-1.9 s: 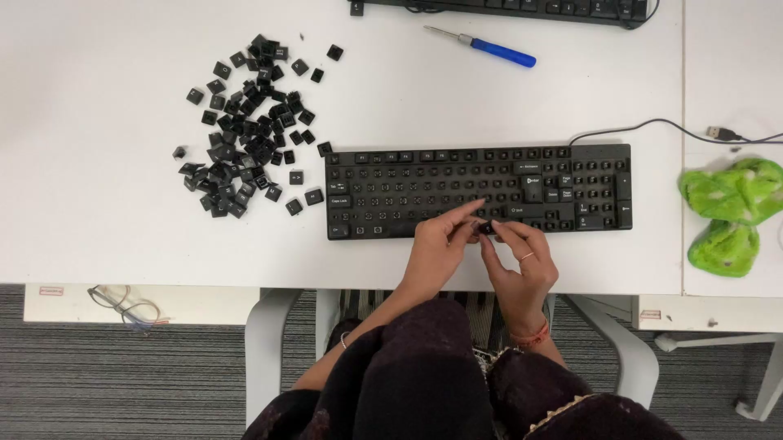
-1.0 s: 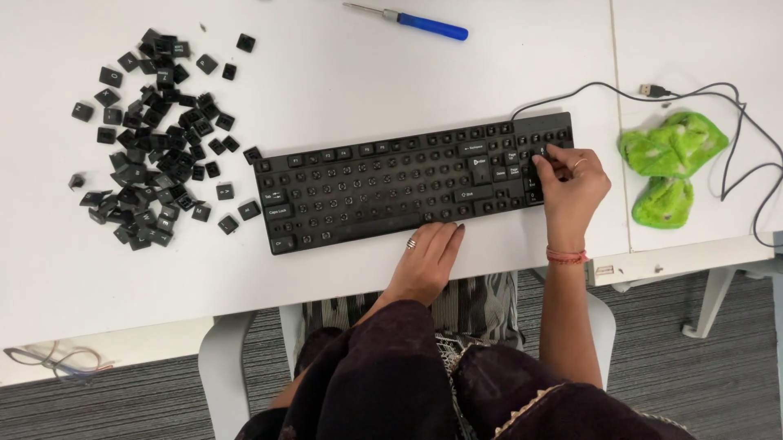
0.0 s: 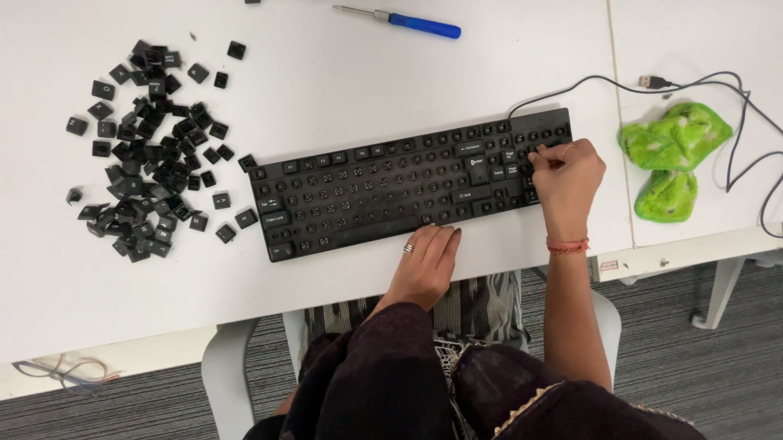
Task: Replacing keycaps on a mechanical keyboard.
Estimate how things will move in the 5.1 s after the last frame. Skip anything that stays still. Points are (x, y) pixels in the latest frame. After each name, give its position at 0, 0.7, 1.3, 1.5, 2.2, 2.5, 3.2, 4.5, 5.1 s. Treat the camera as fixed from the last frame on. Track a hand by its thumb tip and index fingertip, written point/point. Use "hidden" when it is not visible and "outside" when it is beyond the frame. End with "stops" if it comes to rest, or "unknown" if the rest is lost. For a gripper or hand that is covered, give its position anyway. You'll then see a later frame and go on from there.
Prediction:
black numpad keycap: (541, 149) (523, 149) stops
black function keycap: hidden hidden hidden (197, 177) (227, 185) (306, 211) (336, 217) (292, 158) (287, 150)
black function keycap: hidden hidden hidden hidden (219, 183) (298, 202) (326, 221) hidden hidden
left hand: (449, 248)/(453, 230) (426, 268)/(415, 237) (212, 186)/(191, 176) (199, 180)/(192, 166) (219, 188)/(214, 168) (296, 210)/(296, 184) (318, 234)/(327, 205) (334, 248)/(331, 233) (285, 153)/(283, 141)
right hand: (532, 154)/(540, 153) (580, 171)/(575, 170) (604, 177)/(595, 175) (602, 177)/(592, 179) (585, 183)/(573, 182) (390, 234)/(392, 216) (340, 225)/(345, 204) (300, 160)/(300, 153) (307, 149)/(306, 151)

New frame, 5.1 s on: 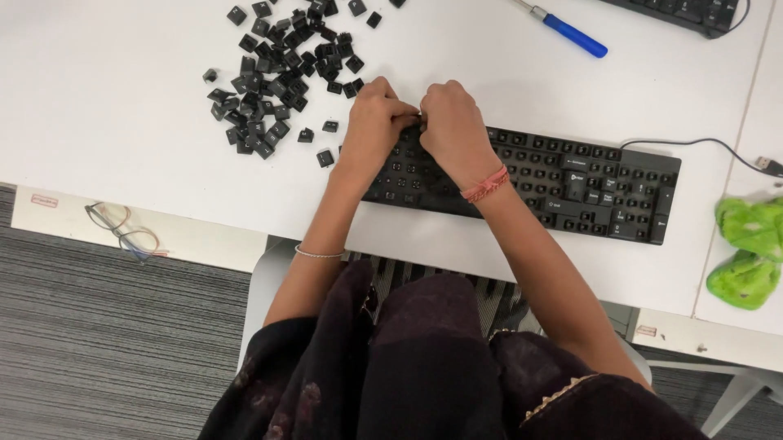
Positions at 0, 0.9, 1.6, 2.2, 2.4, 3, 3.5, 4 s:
black function keycap: hidden hidden hidden (479, 203) (481, 193) (505, 138) stops
left hand: (411, 122)/(417, 110) (408, 119)/(414, 109) (449, 201)/(451, 164) (472, 201)/(484, 193) (467, 195)/(477, 185) (468, 245)/(478, 222) (468, 241)/(472, 229) (466, 242)/(472, 226)
right hand: (432, 125)/(433, 126) (435, 124)/(432, 126) (470, 202)/(457, 189) (490, 206)/(493, 188) (486, 202)/(491, 189) (505, 142)/(506, 130) (507, 141)/(505, 134) (512, 134)/(508, 134)

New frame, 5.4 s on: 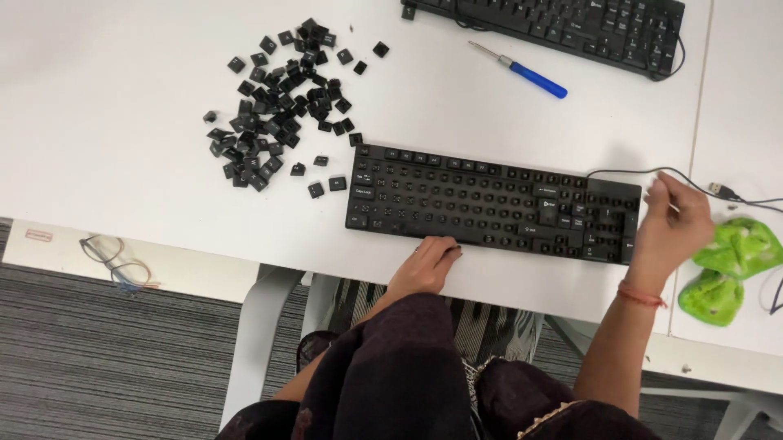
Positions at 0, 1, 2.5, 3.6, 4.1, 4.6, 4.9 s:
black arrow keycap: hidden hidden (315, 80) (311, 72) (313, 68) (485, 247) (520, 287)
left hand: (454, 272)/(457, 247) (456, 266)/(451, 254) (317, 90)/(315, 66) (306, 74)/(315, 62) (307, 70)/(314, 56) (473, 247)/(478, 235) (511, 290)/(520, 279)
right hand: (658, 188)/(663, 175) (672, 253)/(648, 238) unknown

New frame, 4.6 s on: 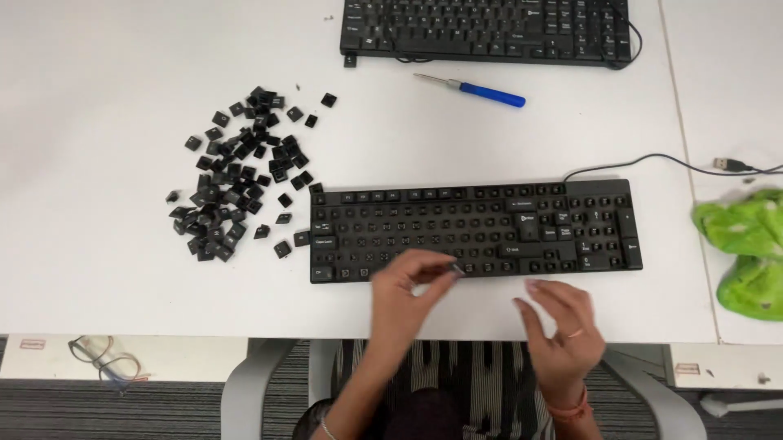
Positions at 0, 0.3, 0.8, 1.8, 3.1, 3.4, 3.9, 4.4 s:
black arrow keycap: (456, 269) (503, 309) (522, 298) (566, 258) (563, 253) (569, 250) stops
left hand: (444, 270)/(446, 258) (497, 312)/(505, 298) (520, 300)/(525, 289) (519, 307)/(529, 282) (518, 301)/(528, 272) (526, 300)/(529, 276) (327, 166)/(321, 151) (314, 138)/(312, 125)
right hand: (526, 295)/(537, 287) (513, 319)/(514, 308) (531, 305)/(538, 290) (576, 262)/(568, 251) (577, 273)/(560, 256) (592, 262)/(578, 250) (685, 264)/(693, 245) (689, 261)/(695, 243)

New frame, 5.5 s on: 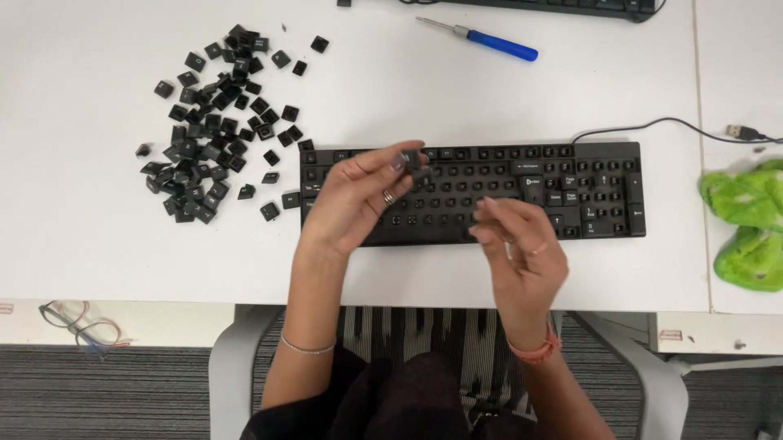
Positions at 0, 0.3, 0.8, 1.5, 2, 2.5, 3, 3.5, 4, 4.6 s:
black letter keycap: (410, 159) (444, 210) (392, 117) (487, 190) (541, 231) (554, 256) (539, 250) (520, 254) (525, 227) (319, 106)
black numpad keycap: (420, 175) (458, 206) (450, 130) (496, 193) (547, 232) (571, 260) (556, 252) (534, 257) (519, 246) (631, 223)
left hand: (396, 165)/(412, 147) (432, 212)/(448, 196) (386, 124)/(394, 104) (481, 187)/(488, 184) (534, 240)/(545, 227) (569, 263)/(567, 254) (546, 255)/(552, 247) (527, 259)/(535, 248) (509, 231)/(519, 222) (307, 99)/(309, 91)
right hand: (478, 229)/(488, 206) (438, 237)/(466, 198) (443, 133)/(459, 126) (496, 195)/(502, 193) (761, 361)/(779, 360) (578, 288)/(591, 259) (557, 266)/(562, 242) (533, 269)/(544, 248) (516, 254)/(529, 237) (620, 232)/(641, 212)

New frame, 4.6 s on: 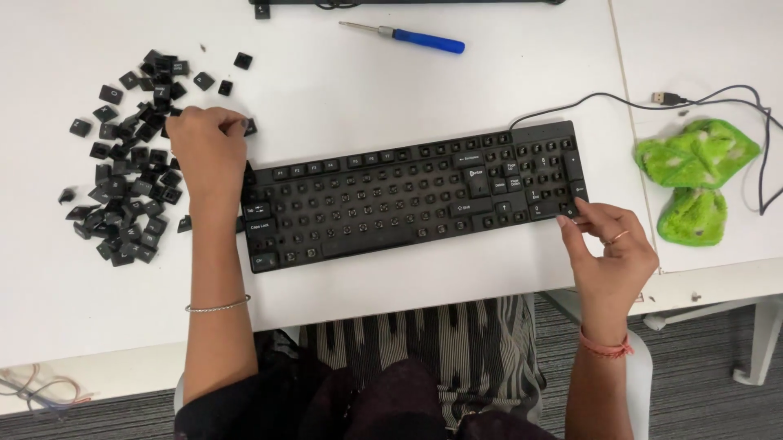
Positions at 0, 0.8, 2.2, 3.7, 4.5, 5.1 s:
black numpad keycap: (570, 210) (575, 188) (555, 185) (563, 186) (553, 180) (553, 182)
left hand: (235, 119)/(236, 112) (442, 259)/(431, 231) (501, 304)/(481, 254) (501, 308)/(483, 254) (499, 302)/(482, 250) (494, 312)/(476, 260)
right hand: (562, 219)/(578, 199) (569, 194)/(583, 180) (552, 183)/(565, 187) (565, 189)/(573, 182) (552, 180)/(567, 181) (614, 182)/(613, 179)

